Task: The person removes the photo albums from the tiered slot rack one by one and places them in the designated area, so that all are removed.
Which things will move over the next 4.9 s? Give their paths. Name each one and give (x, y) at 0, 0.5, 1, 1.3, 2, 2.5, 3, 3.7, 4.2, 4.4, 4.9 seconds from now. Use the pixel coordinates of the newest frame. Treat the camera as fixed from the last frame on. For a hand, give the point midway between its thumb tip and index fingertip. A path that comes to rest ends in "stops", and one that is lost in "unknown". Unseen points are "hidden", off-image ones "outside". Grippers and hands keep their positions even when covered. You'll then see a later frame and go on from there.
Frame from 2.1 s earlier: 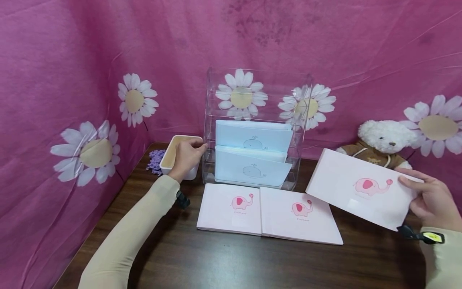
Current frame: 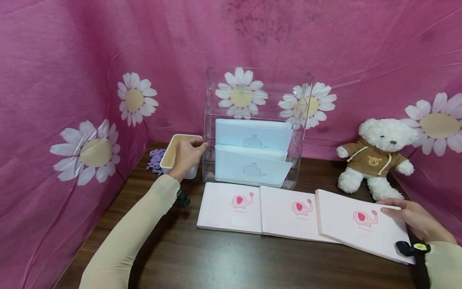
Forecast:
pink elephant photo album: (361, 223) (360, 225) (359, 225) (359, 224) (352, 224) stops

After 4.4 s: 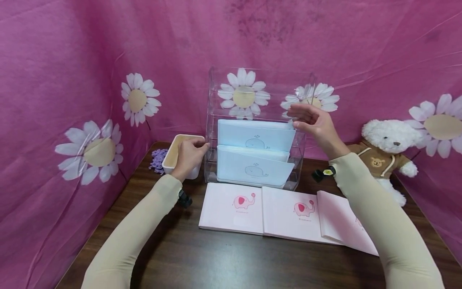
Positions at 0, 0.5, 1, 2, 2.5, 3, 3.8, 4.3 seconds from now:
blue whale photo album: (255, 138) (255, 138) (255, 138) (254, 139) (253, 138) (255, 137) (265, 121) (268, 117)
right hand: (298, 114) (289, 114) (281, 120) (277, 128) (277, 127) (281, 123) (297, 105) (304, 100)

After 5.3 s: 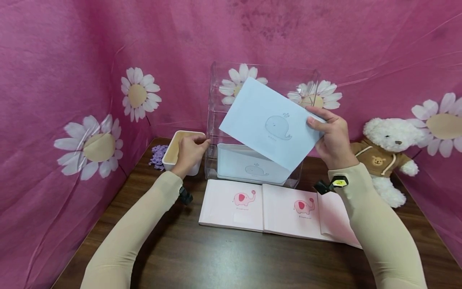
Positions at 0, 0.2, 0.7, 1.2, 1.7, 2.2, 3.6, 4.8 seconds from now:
blue whale photo album: (272, 124) (275, 122) (269, 141) (264, 161) (261, 186) (256, 218) (252, 247) (251, 251)
right hand: (313, 109) (318, 109) (311, 126) (304, 146) (298, 167) (290, 195) (279, 220) (275, 224)

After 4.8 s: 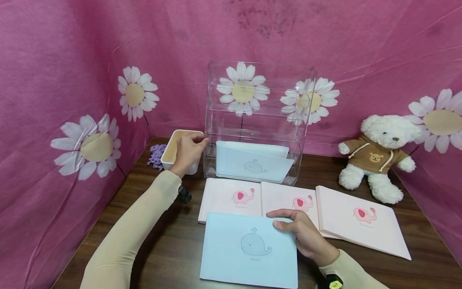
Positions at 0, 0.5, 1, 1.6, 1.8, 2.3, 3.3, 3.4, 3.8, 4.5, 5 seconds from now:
right hand: (273, 222) (273, 220) (276, 216) (282, 201) (286, 192) (296, 156) (280, 147) (279, 147) (277, 148) stops

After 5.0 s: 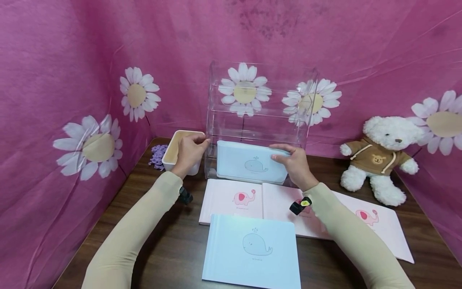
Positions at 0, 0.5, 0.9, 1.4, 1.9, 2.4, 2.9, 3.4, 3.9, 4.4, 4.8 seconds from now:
blue whale photo album: (253, 162) (253, 162) (255, 158) (258, 154) (260, 153) (264, 155) (275, 157) (296, 161) (321, 174) (346, 191) (353, 210)
right hand: (276, 151) (276, 150) (280, 146) (285, 142) (290, 141) (297, 140) (312, 144) (339, 149) (368, 161) (394, 176) (397, 192)

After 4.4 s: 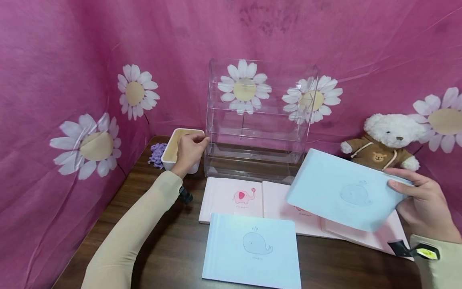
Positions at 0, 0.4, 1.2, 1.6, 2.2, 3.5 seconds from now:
blue whale photo album: (347, 190) (354, 209) (347, 249) (344, 250) (344, 258) (344, 260)
right hand: (396, 175) (399, 191) (373, 219) (363, 221) (362, 232) unknown

